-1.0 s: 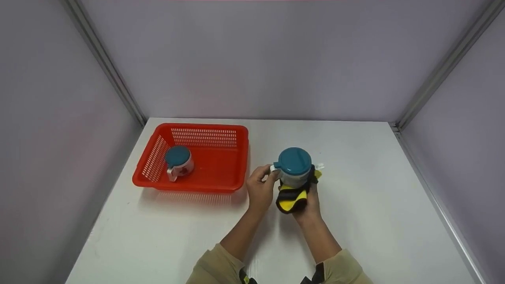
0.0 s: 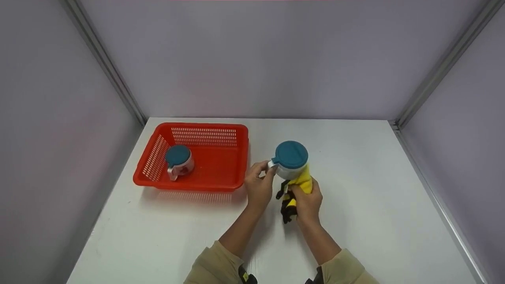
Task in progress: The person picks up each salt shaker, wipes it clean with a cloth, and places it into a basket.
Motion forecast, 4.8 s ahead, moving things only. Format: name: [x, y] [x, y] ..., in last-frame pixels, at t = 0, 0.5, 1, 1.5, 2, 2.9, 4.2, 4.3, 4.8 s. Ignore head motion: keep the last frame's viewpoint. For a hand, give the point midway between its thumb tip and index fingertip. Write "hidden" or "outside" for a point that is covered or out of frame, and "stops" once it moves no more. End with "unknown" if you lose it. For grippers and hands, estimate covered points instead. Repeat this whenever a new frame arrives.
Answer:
white shaker with teal lid: [290, 159] [281, 158] [273, 156] [264, 153] [248, 151] [222, 152] [222, 160] stops
yellow and black cloth: [297, 190] [320, 175] [327, 180] [321, 185] stops
left hand: [273, 164] [264, 162] [256, 160] [248, 158] [232, 157] [209, 153] [212, 155] [212, 156] [210, 170]
right hand: [297, 180] [319, 169] [325, 178] [319, 184] stops

